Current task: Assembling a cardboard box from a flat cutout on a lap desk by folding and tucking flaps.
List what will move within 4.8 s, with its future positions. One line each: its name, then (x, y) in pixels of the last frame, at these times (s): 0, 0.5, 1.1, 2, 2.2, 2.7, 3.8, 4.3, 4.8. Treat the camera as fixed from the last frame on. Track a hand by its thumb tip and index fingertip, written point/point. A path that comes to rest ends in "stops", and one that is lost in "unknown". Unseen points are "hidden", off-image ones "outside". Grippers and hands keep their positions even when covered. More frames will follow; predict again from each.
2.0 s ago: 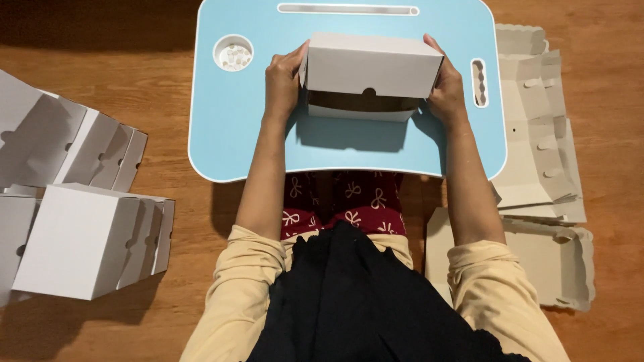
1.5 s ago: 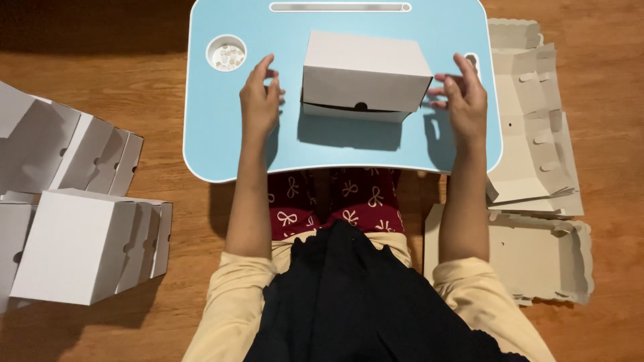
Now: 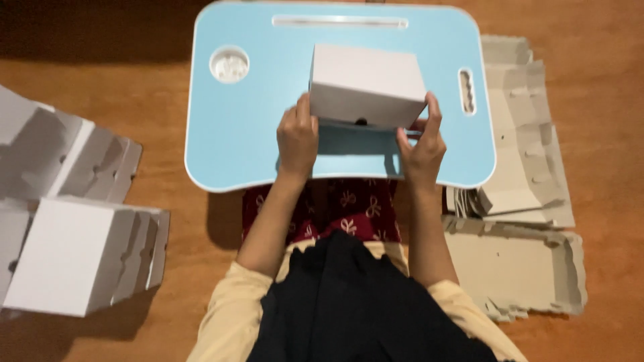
left hand: (309, 113)/(308, 93) (295, 115)/(305, 100) (298, 111)/(307, 86) (304, 119)/(293, 83) (304, 121)/(285, 83) (313, 127)/(285, 88) (313, 134)/(322, 143) (318, 135)/(323, 145) (308, 140)/(313, 103)
right hand: (404, 128)/(434, 96) (408, 126)/(432, 95) (416, 126)/(432, 96) (412, 132)/(420, 101) (384, 124)/(390, 97) (337, 117)/(321, 80) (338, 109)/(338, 76) (341, 111)/(343, 76) (379, 103)/(408, 67)

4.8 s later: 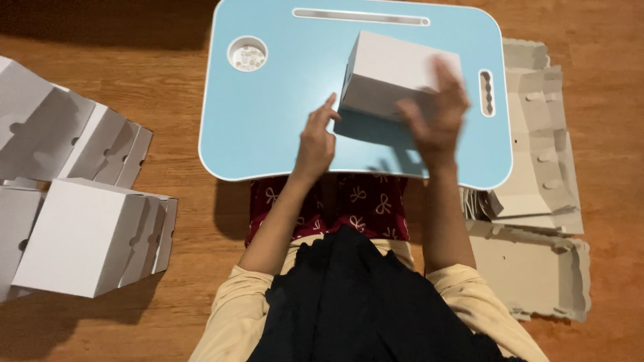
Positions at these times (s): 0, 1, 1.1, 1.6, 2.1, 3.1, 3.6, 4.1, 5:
left hand: (324, 133)/(334, 95) (328, 92)/(337, 75) (325, 93)/(336, 78) (325, 94)/(335, 85) (328, 94)/(338, 84) (329, 95)/(339, 80) (333, 98)/(340, 85) (329, 99)/(336, 79) (340, 105)/(336, 66)
right hand: (402, 99)/(437, 63) (440, 109)/(468, 76) (439, 112)/(461, 84) (434, 116)/(440, 109) (436, 115)/(437, 110) (446, 115)/(471, 89) (441, 119)/(467, 93) (442, 116)/(465, 92) (439, 124)/(458, 101)

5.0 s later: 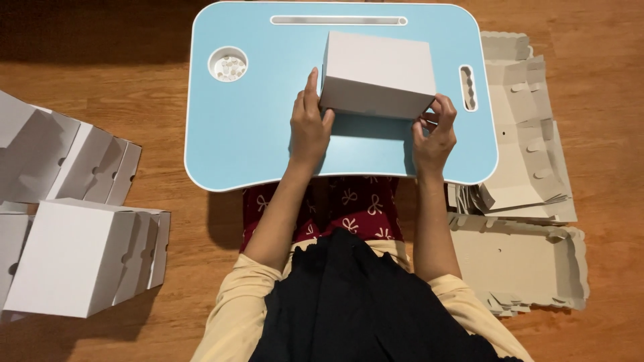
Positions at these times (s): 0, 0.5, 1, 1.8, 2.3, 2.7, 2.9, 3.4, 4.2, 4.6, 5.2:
white cardboard box: (377, 75) (372, 69) (369, 69) (373, 66) (373, 66) (378, 59) (380, 57) (389, 58) (382, 56) (387, 57) (358, 73)
left hand: (322, 110)/(314, 71) (318, 110)/(307, 82) (317, 116)/(321, 97) (319, 127)/(328, 105) (317, 123)/(324, 97) (319, 124)/(335, 91) (326, 123)/(344, 91) (342, 121)/(359, 86) (330, 120)/(342, 82) (340, 118)/(351, 84) (304, 46)/(298, 20)
right hand: (421, 122)/(437, 98) (403, 103)/(416, 91) (343, 98)/(321, 69) (322, 91)/(336, 59) (337, 99)/(333, 67) (345, 89)/(359, 57) (367, 92)/(386, 53) (375, 89)/(401, 51) (364, 73)/(386, 33) (347, 81)/(373, 41) (404, 59)/(434, 33)

